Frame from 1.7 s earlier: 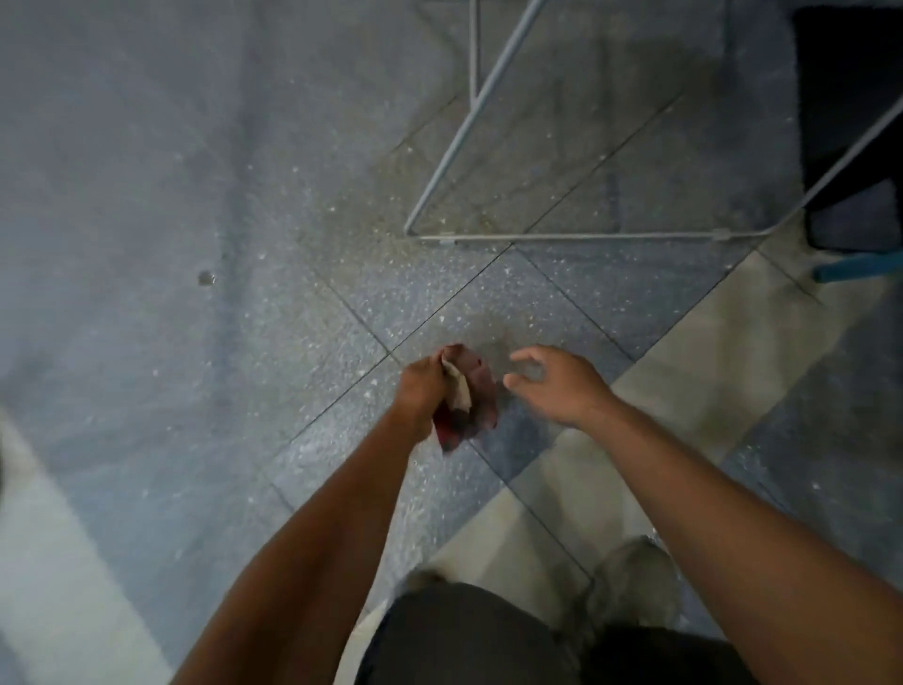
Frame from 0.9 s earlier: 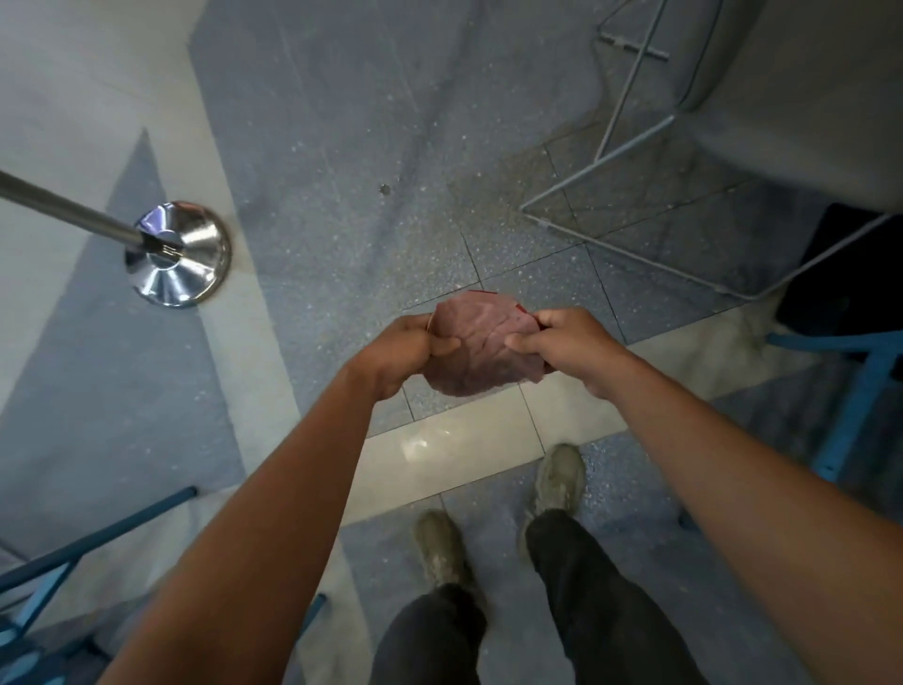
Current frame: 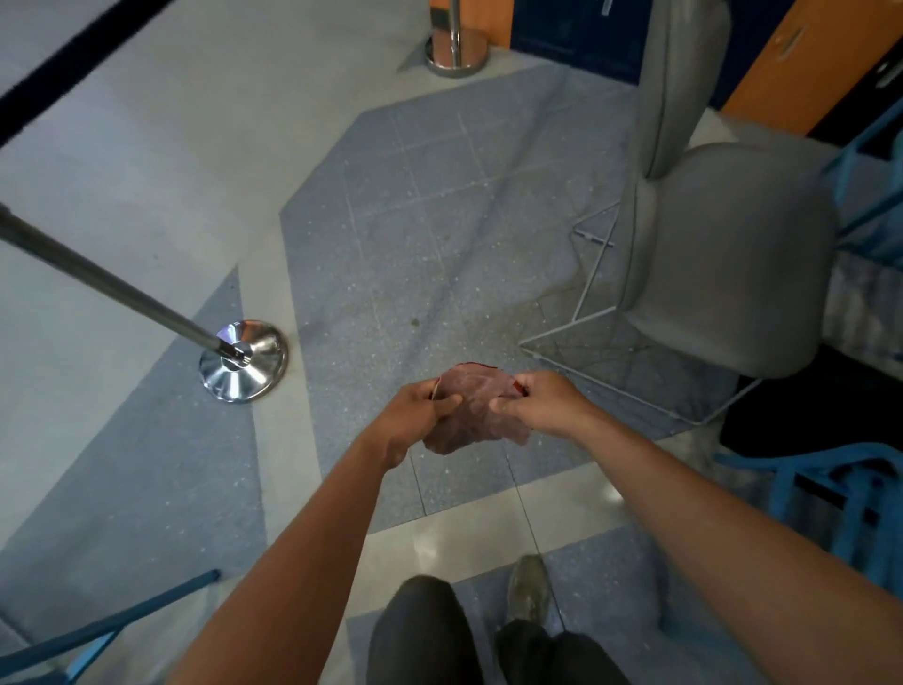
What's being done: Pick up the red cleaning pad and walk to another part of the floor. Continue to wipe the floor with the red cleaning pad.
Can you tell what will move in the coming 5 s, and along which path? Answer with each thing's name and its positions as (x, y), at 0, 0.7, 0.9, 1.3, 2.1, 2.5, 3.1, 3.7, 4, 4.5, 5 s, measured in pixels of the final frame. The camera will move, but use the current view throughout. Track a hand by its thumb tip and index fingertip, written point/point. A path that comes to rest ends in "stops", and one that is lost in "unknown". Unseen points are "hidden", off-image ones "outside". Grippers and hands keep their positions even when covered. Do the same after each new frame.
round red cleaning pad: (476, 405) (439, 189) (446, 139) (471, 36) outside outside outside outside (661, 85) (619, 186) (594, 205)
left hand: (460, 398)/(467, 388) (431, 185)/(438, 181) (435, 130)/(442, 133) (464, 27)/(470, 30) outside outside outside outside (659, 76)/(662, 87) (613, 179)/(614, 183) (584, 210)/(604, 217)
right hand: (493, 405)/(502, 408) (452, 195)/(463, 201) (453, 141)/(465, 148) (481, 39)/(489, 39) outside outside outside outside (659, 87)/(661, 85) (605, 182)/(606, 187) (603, 203)/(609, 208)

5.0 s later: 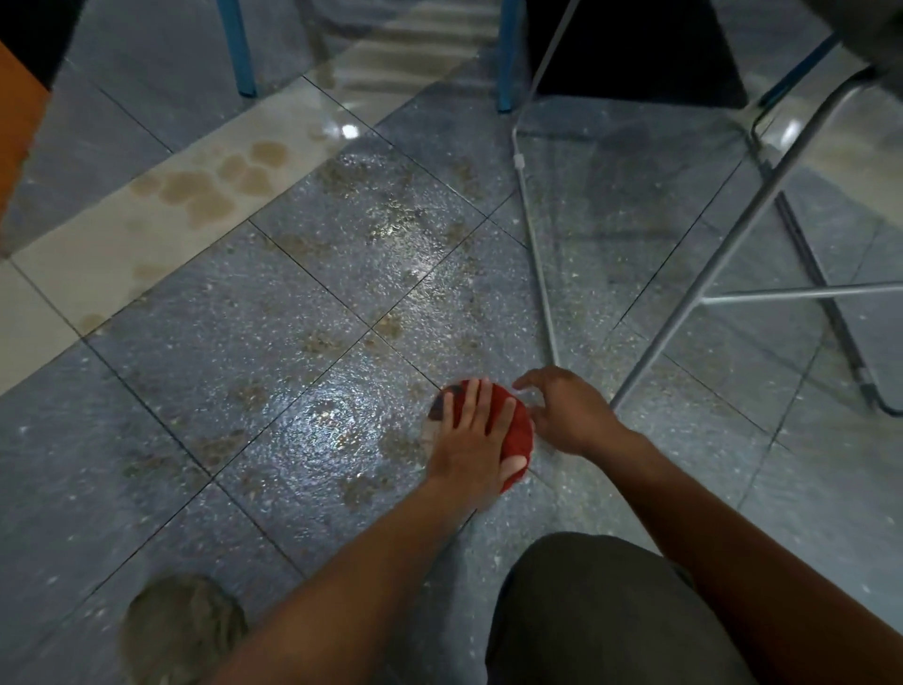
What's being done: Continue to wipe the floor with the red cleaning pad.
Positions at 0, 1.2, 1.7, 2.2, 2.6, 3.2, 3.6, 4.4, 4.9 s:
round red cleaning pad: (480, 435) (369, 426) (335, 435) (304, 485) (281, 522) (195, 531) (232, 487) (228, 488) (332, 414)
left hand: (522, 452)/(506, 395) (418, 427)/(387, 383) (386, 425)/(347, 387) (352, 498)/(333, 448) (334, 529)/(310, 479) (249, 522)/(217, 480) (287, 472)/(247, 434) (275, 485)/(252, 442) (380, 409)/(356, 370)
right hand: (520, 405)/(513, 385) (466, 440)/(470, 375) (446, 464)/(445, 386) (413, 466)/(394, 381) (363, 481)/(327, 396) (364, 483)/(311, 412) (349, 488)/(307, 415) (328, 483)/(303, 394) (371, 406)/(379, 342)

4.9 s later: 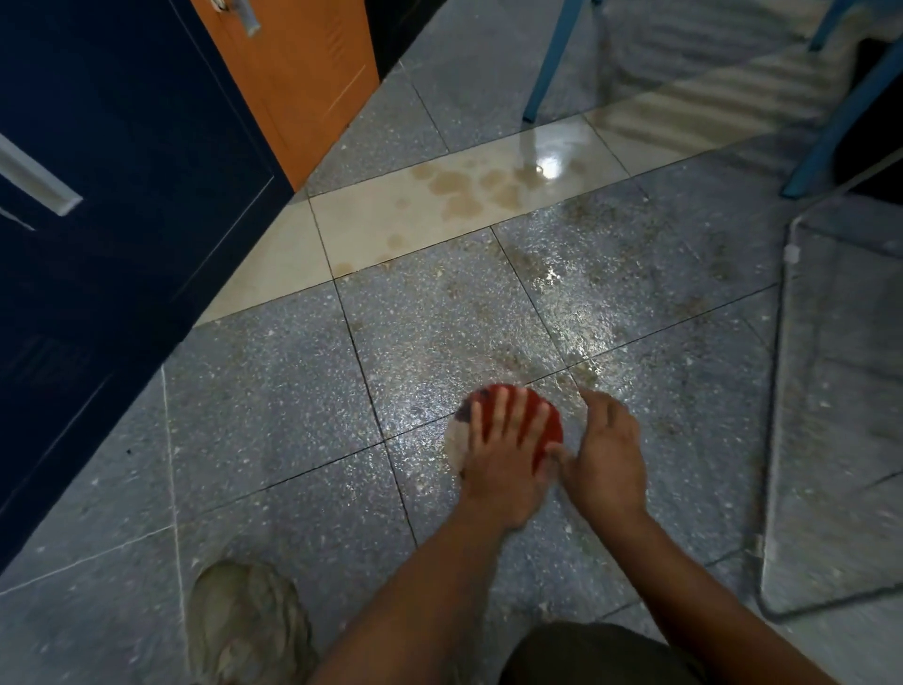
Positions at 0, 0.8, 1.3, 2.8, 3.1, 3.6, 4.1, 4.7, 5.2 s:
round red cleaning pad: (505, 434) (507, 479) (378, 287) (350, 327) (380, 236) (356, 244) (378, 241) (433, 233) (472, 169)
left hand: (556, 453)/(543, 403) (537, 444)/(534, 462) (397, 273)/(438, 263) (376, 342)/(376, 304) (410, 240)/(403, 209) (386, 255)/(387, 229) (399, 263)/(414, 235) (452, 256)/(470, 227) (505, 172)/(501, 154)
right hand: (553, 447)/(588, 389) (549, 412)/(565, 386) (447, 250)/(463, 250) (421, 299)/(436, 247) (441, 285)/(468, 233) (464, 251)/(501, 206) (493, 215)/(538, 170) (523, 246)/(566, 208) (516, 249)/(559, 214)

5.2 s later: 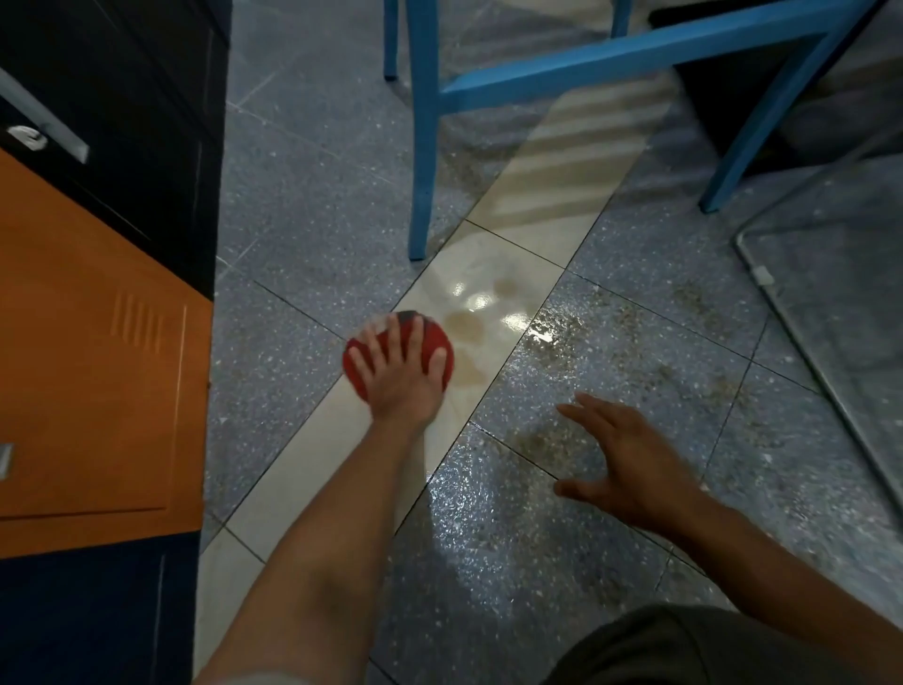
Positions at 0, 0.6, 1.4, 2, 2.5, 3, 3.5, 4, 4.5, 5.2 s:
round red cleaning pad: (398, 360) (387, 366) (439, 328) (487, 490) (548, 375) (593, 636) (616, 599) (637, 577) (760, 504) (779, 583)
left hand: (440, 349)/(416, 321) (428, 359)/(407, 325) (478, 317)/(457, 288) (515, 527)/(535, 477) (591, 383)/(578, 341) (632, 679)/(652, 642) (669, 641)/(656, 572) (689, 616)/(676, 548) (814, 543)/(810, 484) (825, 648)/(845, 590)
right hand: (551, 486)/(559, 400) (562, 467)/(577, 394) (610, 466)/(633, 392) (663, 480)/(696, 408) (687, 523)/(721, 454) (753, 542)/(776, 503) (822, 577)/(847, 543) (865, 601)/outside outside outside

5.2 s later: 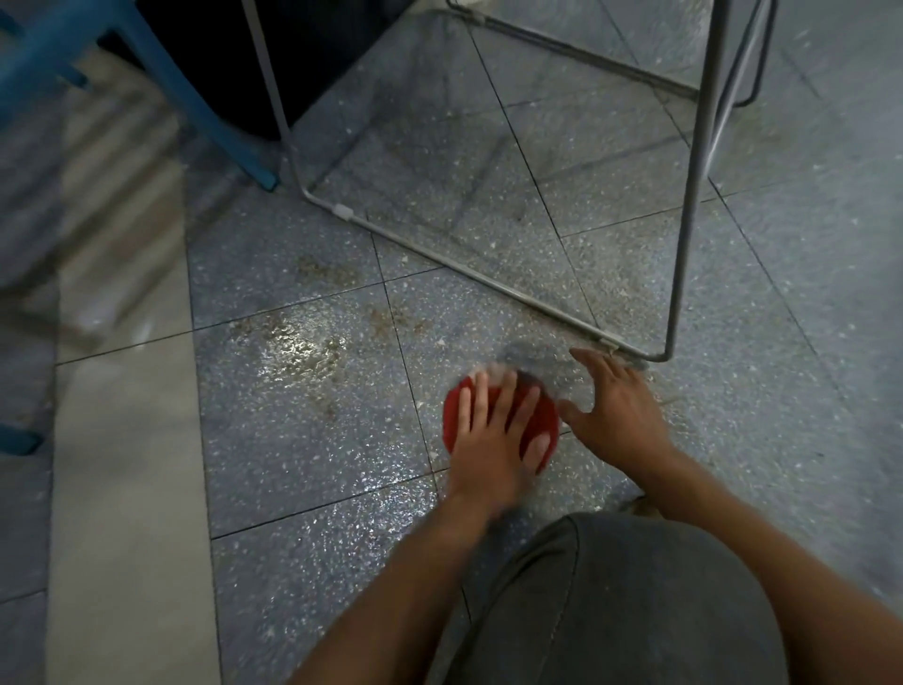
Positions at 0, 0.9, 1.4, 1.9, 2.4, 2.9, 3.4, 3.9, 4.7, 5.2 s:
round red cleaning pad: (499, 421) (330, 553) (320, 535) (295, 394) (220, 298) (339, 266) (335, 438) (459, 363) (442, 331) (363, 516)
left hand: (543, 436)/(531, 387) (377, 565)/(354, 506) (360, 507)/(324, 491) (341, 386)/(311, 348) (257, 267)/(218, 255) (377, 253)/(349, 225) (384, 456)/(370, 404) (511, 367)/(487, 323) (491, 320)/(456, 287) (410, 544)/(402, 481)
right hand: (556, 401)/(576, 349) (441, 420)/(461, 338) (394, 396)/(431, 293) (403, 389)/(433, 294) (401, 386)/(433, 289) (398, 384)/(436, 283) (460, 366)/(518, 276) (539, 370)/(577, 319) (548, 395)/(577, 358) (516, 395)/(537, 353)

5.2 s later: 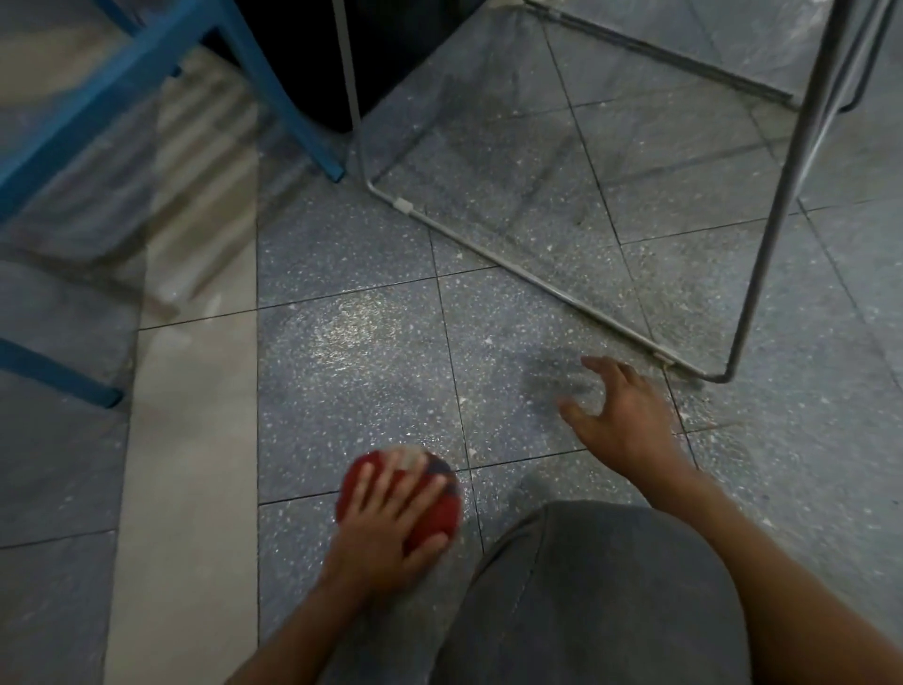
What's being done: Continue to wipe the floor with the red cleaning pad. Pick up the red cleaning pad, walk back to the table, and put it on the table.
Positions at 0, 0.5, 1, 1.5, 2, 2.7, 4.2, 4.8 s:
round red cleaning pad: (399, 503) (459, 399) (297, 577) (297, 475) (344, 649) outside hidden hidden
left hand: (442, 536)/(439, 474) (509, 412)/(486, 366) (344, 545)/(290, 522) (338, 460)/(307, 426) (379, 601)/(327, 593) (147, 639)/(96, 654) unknown
right hand: (562, 402)/(587, 362) (499, 391)/(519, 363) (384, 437)/(399, 403) (362, 445)/(373, 402) (319, 495)/(322, 451) (336, 473)/(335, 432) unknown

